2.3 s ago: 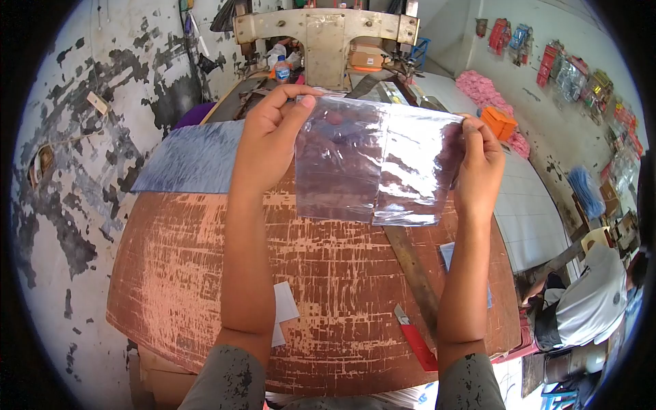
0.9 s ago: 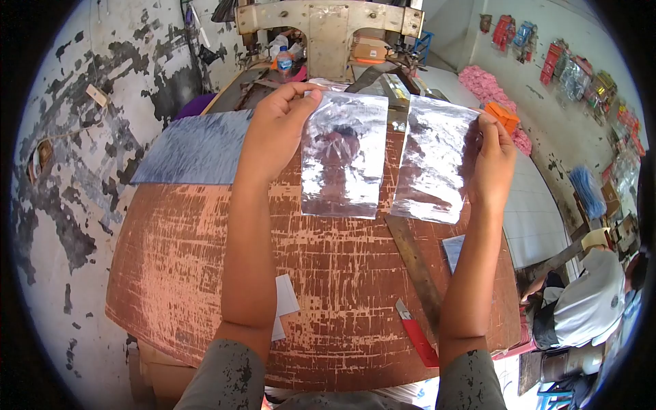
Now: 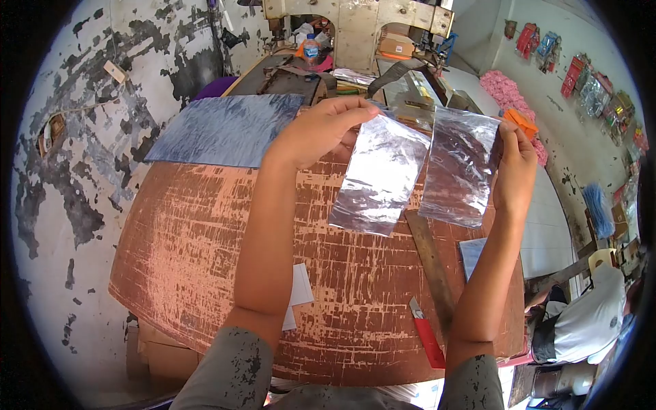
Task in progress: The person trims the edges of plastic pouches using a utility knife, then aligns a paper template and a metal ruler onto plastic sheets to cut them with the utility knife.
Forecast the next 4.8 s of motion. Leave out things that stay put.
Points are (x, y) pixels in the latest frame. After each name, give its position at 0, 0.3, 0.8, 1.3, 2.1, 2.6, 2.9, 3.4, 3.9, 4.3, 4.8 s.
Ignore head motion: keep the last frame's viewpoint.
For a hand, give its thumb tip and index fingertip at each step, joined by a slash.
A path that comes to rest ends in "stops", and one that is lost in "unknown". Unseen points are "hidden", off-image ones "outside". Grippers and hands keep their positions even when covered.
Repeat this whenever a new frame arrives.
clear plastic pouch: (378, 174) (349, 169) (333, 162) (331, 160) (316, 147) (365, 169) (425, 181) (333, 215) (323, 221) stops
clear plastic pouch: (460, 167) (436, 162) (417, 177) (417, 180) (371, 273) (353, 296) stops
white paper template: (296, 291) (296, 291) (296, 291) (296, 291) (296, 291) (296, 291) (296, 291) (296, 291) (296, 291) (282, 293) (265, 308)
left hand: (376, 107)/(380, 118) (356, 109)/(353, 118) (342, 105)/(338, 116) (344, 104)/(339, 113) (320, 88)/(317, 99) (387, 92)/(375, 95) (479, 124)/(462, 122) (397, 183)/(385, 176) (337, 198)/(340, 181) (273, 278)/(265, 244) (248, 280)/(250, 263)
right hand: (506, 124)/(491, 120) (488, 127)/(474, 123) (463, 132)/(452, 128) (460, 132)/(448, 129) (340, 238)/(333, 234) (402, 329)/(397, 307) (421, 357)/(427, 333) (427, 357)/(434, 337) (425, 356)/(432, 337) (422, 353)/(431, 333) (430, 340)/(448, 317)

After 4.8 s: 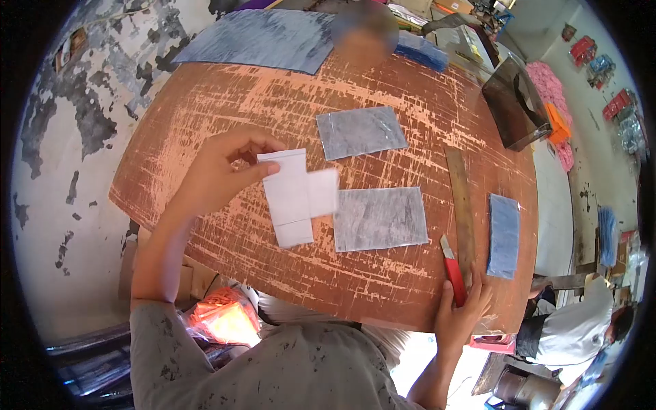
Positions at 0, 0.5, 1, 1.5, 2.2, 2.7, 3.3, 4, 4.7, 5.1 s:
clear plastic pouch: (380, 218) (381, 209) (340, 255) (368, 268) (367, 274) (374, 276) (379, 278) (367, 280) stops
white paper template: (294, 197) (412, 238) (380, 248) (367, 263) (369, 259) (373, 262) (376, 264) (369, 264) stops
left hand: (276, 168)/(282, 149) (374, 232)/(385, 186) (338, 286)/(330, 238) (340, 291)/(348, 260) (335, 273)/(345, 251) (335, 274)/(346, 251) (336, 278)/(346, 252) (334, 272)/(344, 251) stops
right hand: (449, 285)/(473, 264) (424, 251)/(455, 226) (396, 261)/(413, 239) (385, 272)/(401, 252) (389, 268)/(408, 241) stops

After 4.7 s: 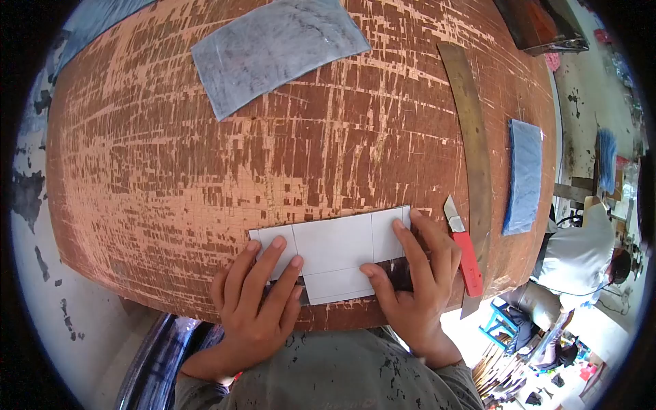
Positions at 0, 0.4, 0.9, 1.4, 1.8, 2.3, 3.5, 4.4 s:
clear plastic pouch: (334, 258) (334, 259) (339, 258) (338, 258) (337, 258) (334, 260) (342, 272) (339, 271)
white paper template: (335, 252) (335, 253) (339, 252) (337, 252) (337, 252) (335, 253) (344, 262) (341, 264)
red utility knife: (464, 249) (464, 249) (464, 249) (464, 249) (464, 249) (464, 249) (464, 249) (444, 269)
left hand: (290, 290)/(293, 261) (290, 289)/(294, 261) (293, 293)/(297, 264) (293, 294)/(297, 264) (293, 293)/(297, 262) (291, 292)/(293, 260) (323, 293)/(380, 262) (311, 293)/(372, 254)
right hand: (366, 268)/(398, 225) (362, 268)/(396, 225) (363, 266)/(402, 225) (364, 265)/(402, 224) (364, 265)/(400, 225) (367, 264)/(398, 225) (375, 268)/(405, 233) (455, 287)/(445, 267)

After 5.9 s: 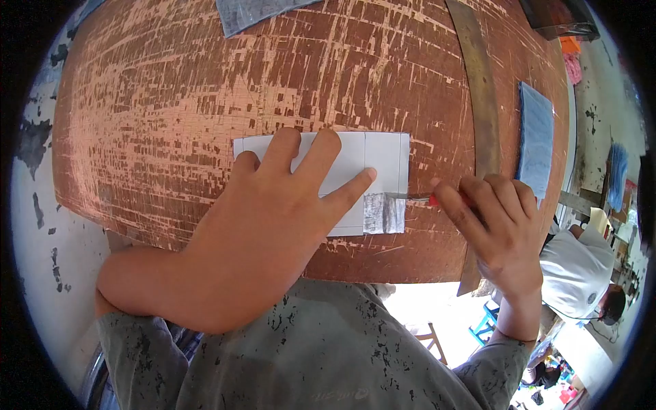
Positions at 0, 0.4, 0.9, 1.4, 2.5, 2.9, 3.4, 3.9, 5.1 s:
clear plastic pouch: (326, 186) (327, 185) (326, 185) (325, 186) (325, 193) (324, 193) (326, 193) (327, 196) (323, 198)
red utility knife: (443, 200) (450, 198) (458, 198) (478, 240) (376, 248) (375, 249) (374, 252) (371, 275) (415, 219)
left hand: (301, 201)/(365, 171) (303, 201)/(364, 172) (301, 202)/(364, 174) (294, 206)/(365, 173) (302, 207)/(363, 176) (303, 208)/(363, 175) (302, 210)/(366, 176) (305, 211)/(368, 180) (308, 219)/(349, 188)
right hand: (463, 217)/(442, 185) (468, 216)/(451, 184) (476, 215)/(460, 182) (470, 252)/(480, 227) (365, 270)/(381, 252) (367, 268)/(384, 245) (367, 275)/(382, 252) (365, 296)/(379, 279) (396, 229)/(423, 217)

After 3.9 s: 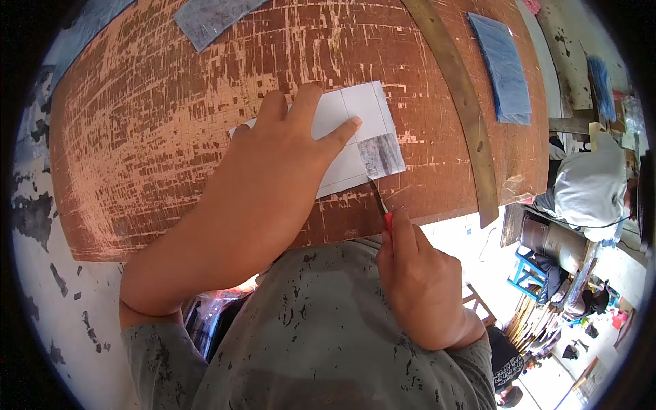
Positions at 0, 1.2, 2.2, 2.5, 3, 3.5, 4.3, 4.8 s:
clear plastic pouch: (321, 149) (318, 151) (314, 156) (311, 156) (313, 155) (310, 157) (310, 156) (317, 159)
white paper template: (321, 138) (321, 142) (323, 150) (319, 151) (321, 151) (318, 153) (317, 152) (323, 154)
red utility knife: (388, 222) (412, 156) (316, 219) (314, 215) (315, 214) (316, 213) (332, 241) (338, 251)
left hand: (306, 169)/(352, 124) (311, 175)/(338, 135) (293, 144)/(320, 128) (287, 150)/(317, 133) (289, 152)/(315, 136) (290, 148)/(321, 131) stops
right hand: (388, 243)/(396, 220) (394, 165)/(416, 147) (306, 224)/(325, 232) (304, 219)/(323, 230) (305, 219)/(324, 229) (308, 219)/(326, 226) (325, 247)/(343, 256) (333, 258)/(349, 264)

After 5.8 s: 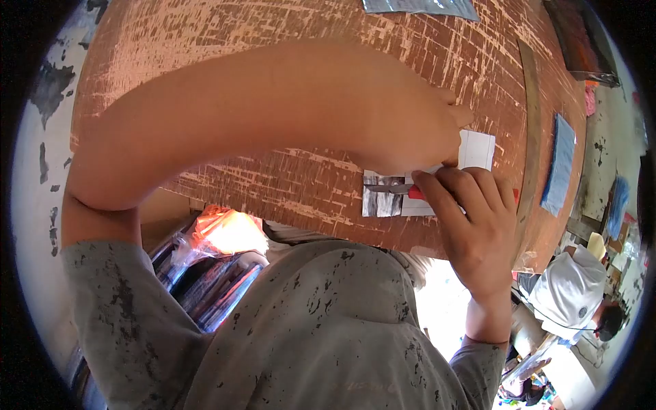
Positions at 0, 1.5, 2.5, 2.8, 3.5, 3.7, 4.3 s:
clear plastic pouch: (425, 178) (424, 172) (434, 172) (442, 169) (435, 170) (431, 171) (424, 169)
white paper template: (437, 170) (435, 163) (439, 166) (445, 165) (439, 165) (436, 164) (445, 153)
red utility knife: (418, 192) (418, 183) (473, 212) (497, 199) (436, 195) (423, 191) (416, 186)
left hand: (396, 144)/(417, 141) (408, 151)/(424, 142) (409, 147)/(439, 143) (419, 151)/(453, 153) (409, 153)/(442, 145) (409, 153)/(439, 144) (415, 157)/(429, 142)
right hand: (437, 210)/(428, 175) (436, 201)/(423, 164) (457, 226)/(463, 181) (488, 206)/(498, 161) (445, 211)/(448, 182) (441, 211)/(436, 174) (435, 205)/(428, 166)

